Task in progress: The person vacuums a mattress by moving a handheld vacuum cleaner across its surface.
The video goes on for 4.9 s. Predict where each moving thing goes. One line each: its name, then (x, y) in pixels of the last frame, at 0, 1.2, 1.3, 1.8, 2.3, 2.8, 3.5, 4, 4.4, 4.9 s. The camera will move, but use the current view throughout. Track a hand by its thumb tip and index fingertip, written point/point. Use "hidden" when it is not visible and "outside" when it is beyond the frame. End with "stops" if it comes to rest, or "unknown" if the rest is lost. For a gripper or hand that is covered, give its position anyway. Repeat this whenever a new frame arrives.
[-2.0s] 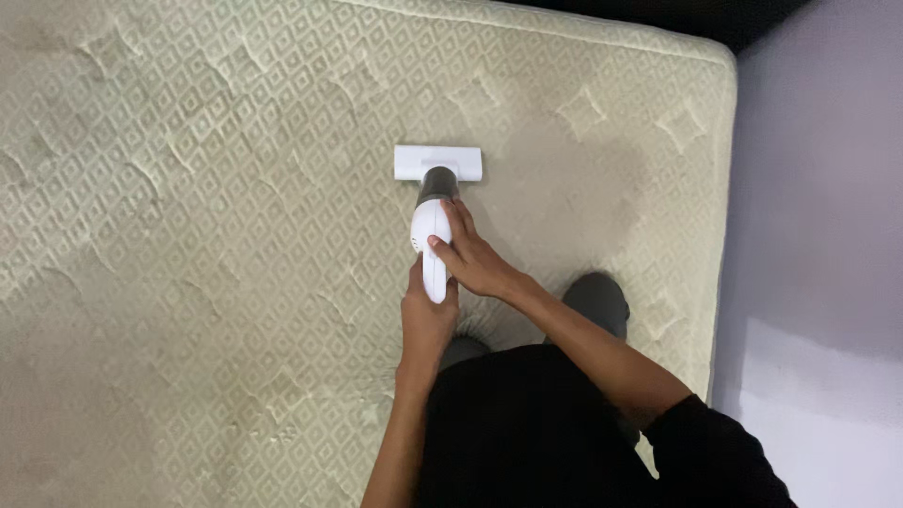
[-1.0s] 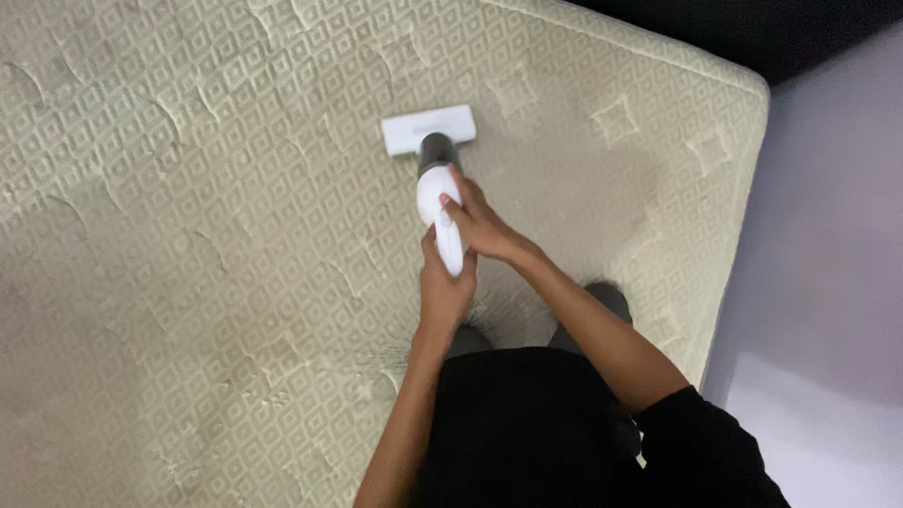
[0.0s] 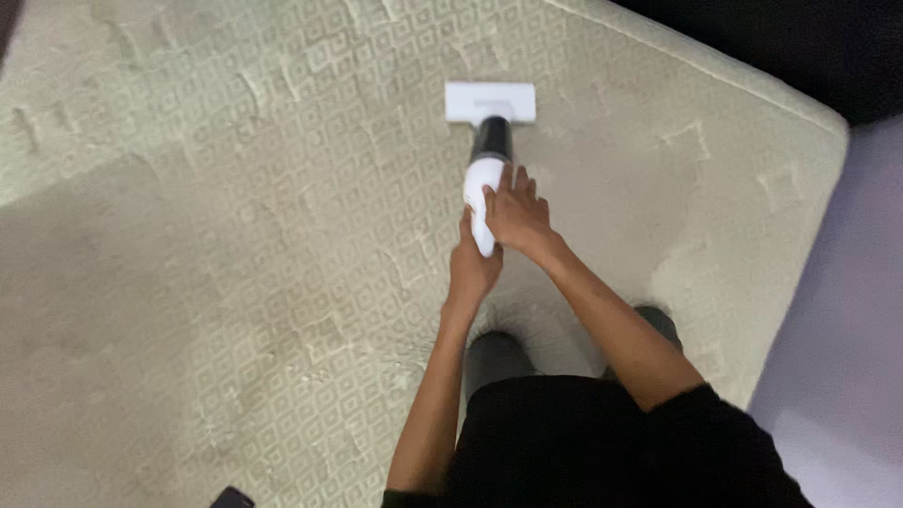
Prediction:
white handheld vacuum cleaner: (488, 161) (485, 63) (502, 61) (541, 50) (529, 48) (451, 83) (472, 81) (412, 126) (369, 134) (355, 98)
left hand: (498, 245)/(463, 209) (501, 151)/(479, 94) (505, 149)/(494, 82) (534, 138)/(537, 75) (521, 137)/(518, 77) (458, 171)/(430, 124) (489, 159)/(468, 110) (406, 201)/(388, 157) (368, 216)/(349, 172) (362, 177)/(341, 140)
right hand: (487, 190)/(512, 165) (485, 77)/(485, 59) (498, 73)/(498, 60) (548, 75)/(553, 61) (533, 63)/(540, 46) (448, 94)/(443, 82) (490, 85)/(477, 72) (409, 149)/(426, 111) (368, 160)/(378, 132) (349, 158)/(368, 118)

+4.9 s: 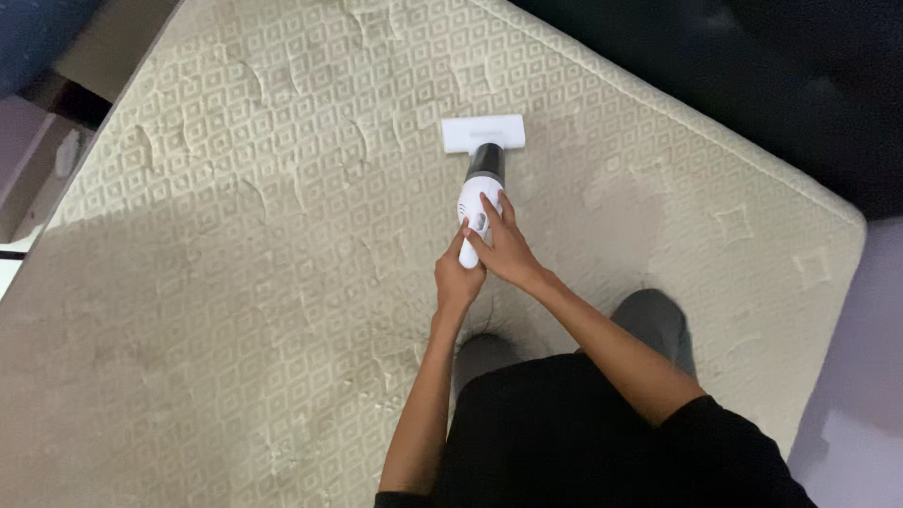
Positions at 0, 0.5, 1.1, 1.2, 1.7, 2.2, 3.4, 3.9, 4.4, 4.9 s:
white handheld vacuum cleaner: (484, 181) (472, 167) (476, 146) (474, 147) (464, 123) (441, 115) (413, 87) (465, 78) (444, 111) (415, 123)
left hand: (482, 251)/(466, 216) (473, 224)/(455, 199) (478, 208)/(456, 182) (478, 209)/(456, 181) (466, 198)/(453, 165) (437, 181)/(425, 139) (418, 160)/(397, 131) (467, 138)/(472, 139) (416, 176)/(424, 175) (405, 199)/(408, 182)
right hand: (469, 232)/(486, 197) (456, 209)/(469, 175) (457, 187)/(473, 146) (456, 189)/(475, 148) (448, 166)/(473, 118) (447, 108)/(452, 96) (449, 147)/(443, 152) (469, 135)/(469, 148) (448, 158)/(455, 172) (407, 163)/(407, 181)

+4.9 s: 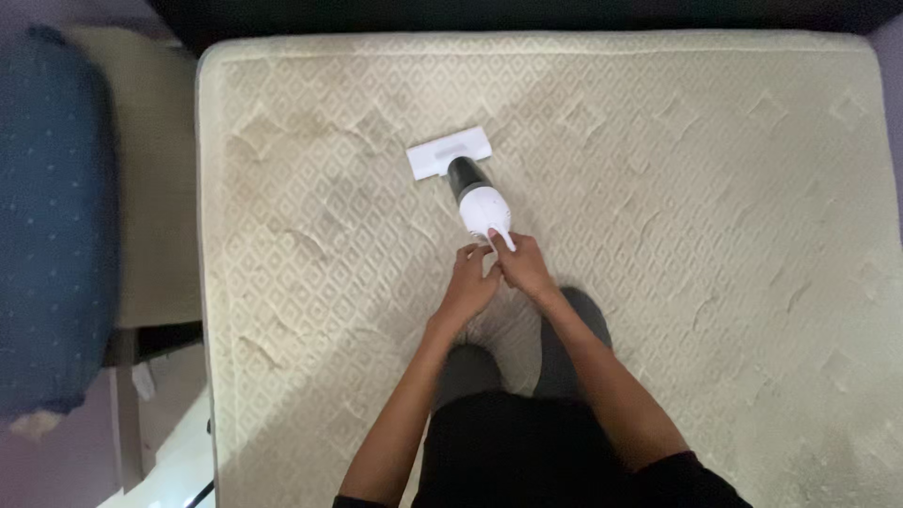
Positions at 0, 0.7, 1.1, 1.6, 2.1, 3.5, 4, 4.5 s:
white handheld vacuum cleaner: (477, 190) (466, 184) (483, 189) (495, 175) (492, 158) (490, 128) (464, 67) (506, 98)
left hand: (499, 262)/(490, 243) (475, 220)/(454, 202) (492, 214)/(469, 197) (509, 227)/(491, 203) (520, 200)/(498, 170) (513, 159)/(488, 139) (498, 107)/(478, 98) (520, 116)/(504, 111)
right hand: (491, 231)/(491, 244) (487, 242)/(501, 227) (505, 251)/(518, 216) (519, 226)/(527, 200) (522, 219)/(531, 190) (523, 166)/(523, 138) (496, 103)/(499, 74) (533, 143)/(538, 115)

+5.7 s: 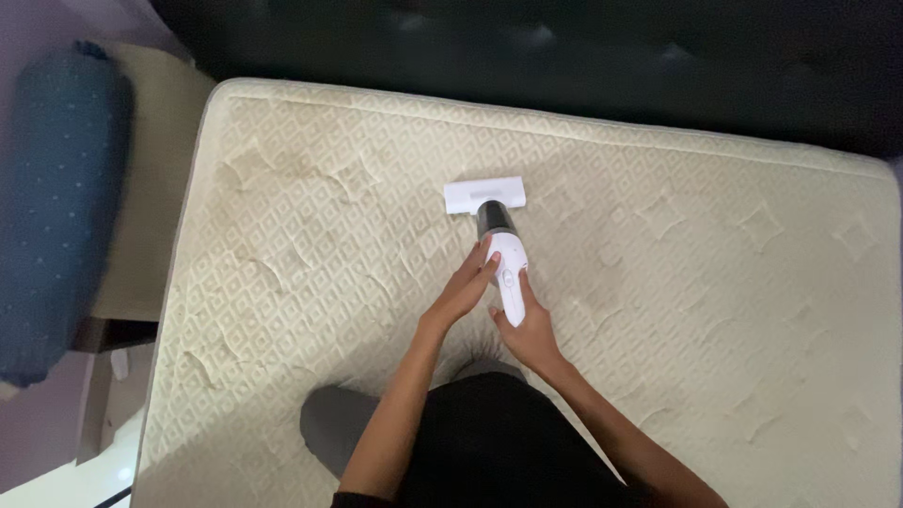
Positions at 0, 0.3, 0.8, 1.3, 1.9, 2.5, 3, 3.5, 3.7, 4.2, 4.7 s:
white handheld vacuum cleaner: (499, 237) (488, 200) (482, 153) (511, 186) (498, 140) (488, 145) (475, 201) (418, 237) (407, 219) (400, 302) (360, 296)
left hand: (495, 256)/(487, 236) (476, 237)/(478, 227) (472, 224)/(468, 219) (518, 230)/(509, 216) (486, 209)/(481, 213) (492, 209)/(488, 211) (478, 229)/(470, 221) (456, 255)/(432, 238) (454, 248)/(432, 232) (434, 278)/(415, 271) (400, 287)/(373, 281)
right hand: (495, 311)/(527, 267) (481, 262)/(511, 231) (485, 187)/(508, 169) (517, 224)/(537, 206) (506, 167)/(524, 155) (493, 173)/(514, 156) (495, 238)/(510, 209) (456, 273)/(450, 238) (446, 257)/(442, 216) (447, 335)/(440, 296) (403, 324)/(392, 286)

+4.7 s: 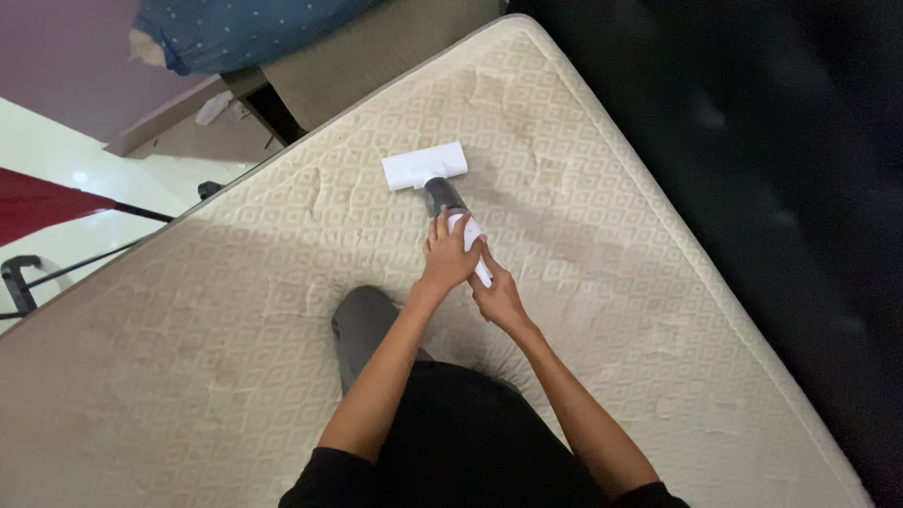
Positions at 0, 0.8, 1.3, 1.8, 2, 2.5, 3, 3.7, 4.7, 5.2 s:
white handheld vacuum cleaner: (453, 216) (439, 174) (420, 138) (466, 224) (469, 227) (437, 138) (465, 165) (446, 112) (460, 88) (464, 73)
left hand: (483, 241)/(467, 215) (476, 202)/(443, 175) (462, 175)/(430, 142) (483, 225)/(450, 197) (487, 229)/(453, 199) (449, 157)/(423, 139) (475, 189)/(452, 162) (428, 147)/(428, 146) (456, 178)/(457, 181) (448, 153)/(454, 158)
right hand: (468, 271)/(485, 236) (470, 214)/(476, 184) (456, 178)/(460, 154) (489, 275)/(506, 245) (491, 280)/(509, 254) (448, 179)/(470, 158) (471, 210)/(496, 190) (432, 160)/(463, 146) (464, 131)/(489, 118) (468, 113)/(493, 104)

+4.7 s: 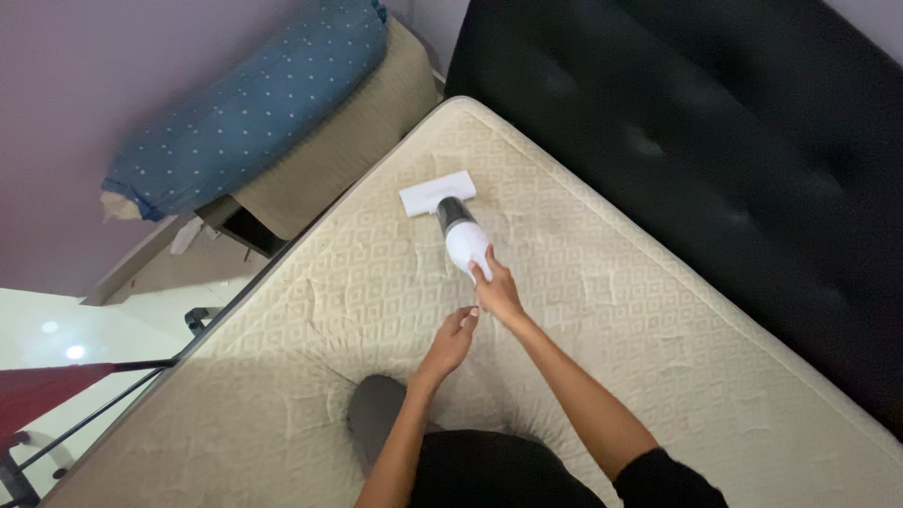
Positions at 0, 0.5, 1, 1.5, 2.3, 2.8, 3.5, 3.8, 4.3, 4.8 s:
white handheld vacuum cleaner: (460, 227) (462, 215) (446, 245) (443, 218) (436, 275) (479, 210) (477, 267) (490, 272) (500, 199) (506, 190)
left hand: (474, 312)/(474, 309) (464, 293)/(468, 291) (449, 302)/(452, 294) (439, 279)/(442, 274) (425, 332)/(420, 350) (463, 274)/(467, 269) (472, 311)/(464, 323) (478, 323)/(474, 325) (482, 263)/(481, 249) (506, 272)/(493, 231)
right hand: (472, 266)/(490, 246) (473, 251)/(492, 234) (451, 286)/(477, 269) (444, 253)/(472, 244) (424, 317)/(454, 315) (476, 239)/(499, 236) (474, 313)/(496, 305) (484, 316)/(502, 311) (499, 230)/(515, 230) (506, 226)/(517, 219)

